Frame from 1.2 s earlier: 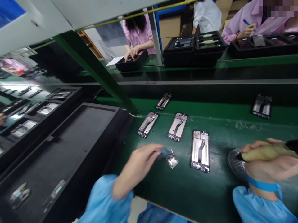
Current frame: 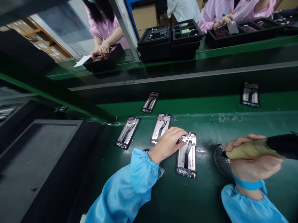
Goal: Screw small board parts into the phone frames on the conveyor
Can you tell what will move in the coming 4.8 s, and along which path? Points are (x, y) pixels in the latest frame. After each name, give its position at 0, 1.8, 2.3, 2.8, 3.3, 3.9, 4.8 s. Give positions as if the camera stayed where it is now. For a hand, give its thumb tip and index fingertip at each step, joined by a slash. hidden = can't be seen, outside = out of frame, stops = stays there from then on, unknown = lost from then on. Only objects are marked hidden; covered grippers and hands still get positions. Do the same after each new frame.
electric screwdriver with taped grip: (263, 147) (255, 151) (285, 161) (265, 149) (263, 150) (232, 155) (269, 152)
black phone frame with flex cable: (187, 155) (197, 179) (197, 178) (200, 178) (198, 182) (196, 183) (200, 178)
small shielded circuit board: (188, 138) (199, 158) (200, 157) (201, 158) (201, 160) (198, 159) (201, 156)
left hand: (185, 143)/(188, 135) (195, 162)/(199, 159) (196, 163)/(199, 157) (202, 161)/(197, 157) (196, 162)/(196, 150) (194, 168)/(194, 165) (198, 162)/(199, 153)
right hand: (285, 162)/(248, 138) (265, 161)/(230, 140) outside/(253, 144) (281, 165)/(242, 141) (284, 171)/(246, 142) (259, 169)/(214, 144) (282, 161)/(245, 143)

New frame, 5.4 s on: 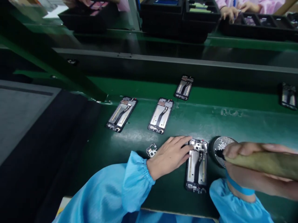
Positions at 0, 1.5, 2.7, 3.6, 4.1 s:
electric screwdriver with taped grip: (277, 165) (271, 142) (265, 143) stops
black phone frame with flex cable: (197, 166) (199, 86) (254, 87) stops
small shielded circuit board: (199, 146) (203, 79) (256, 80) stops
small shielded circuit board: (152, 150) hidden hidden (162, 158) (192, 129)
left hand: (189, 155)/(192, 148) (198, 97)/(201, 90) (216, 117)/(216, 111) (156, 160)/(163, 154) (186, 132)/(190, 128)
right hand: outside/(255, 145) (288, 156)/(247, 134) (280, 158)/(245, 134) (278, 152)/(247, 135) (280, 156)/(245, 133)

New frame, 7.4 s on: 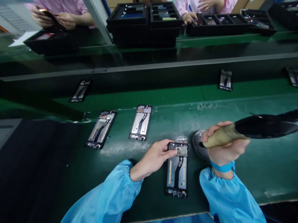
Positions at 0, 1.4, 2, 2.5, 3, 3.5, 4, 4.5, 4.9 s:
electric screwdriver with taped grip: (236, 131) (199, 135) (258, 133) (246, 139) (234, 147) (200, 144) (202, 147) (208, 148) (205, 148)
black phone frame with flex cable: (177, 170) (172, 169) (175, 166) (174, 176) (171, 167) (168, 169) (168, 169) stops
small shielded circuit board: (179, 149) (179, 146) (179, 145) (184, 162) (178, 145) (175, 145) (177, 145) stops
left hand: (181, 152)/(179, 148) (174, 154)/(175, 150) (175, 152)/(176, 142) (180, 170)/(182, 147) (176, 148)/(176, 135) (163, 148)/(173, 140) (169, 149)/(174, 144) (176, 154)/(176, 152) (178, 157)/(179, 147)
right hand: (250, 142)/(219, 127) (205, 139)/(186, 130) (272, 140)/(235, 125) unknown

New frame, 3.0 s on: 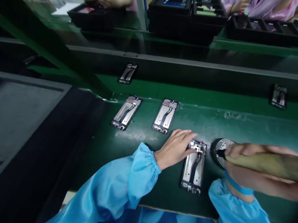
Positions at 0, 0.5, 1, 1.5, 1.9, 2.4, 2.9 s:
electric screwdriver with taped grip: (279, 166) (240, 153) (244, 157) (252, 160) (249, 159) (232, 160) outside
black phone frame with flex cable: (194, 167) (194, 168) (194, 168) (193, 169) (194, 168) (193, 168) (196, 108)
small shielded circuit board: (198, 147) (195, 146) (197, 146) (198, 147) (198, 147) (196, 147) (196, 99)
left hand: (194, 149)/(198, 137) (181, 145)/(193, 141) (188, 148)/(194, 145) (194, 155)/(194, 153) (196, 159)/(198, 149) (194, 157)/(194, 146) (195, 123)/(202, 118)
right hand: outside/(267, 147) (268, 169)/(219, 142) (278, 177)/(223, 143) (290, 183)/(228, 144) (274, 179)/(226, 144) (239, 173)/(213, 149) outside/(269, 141)

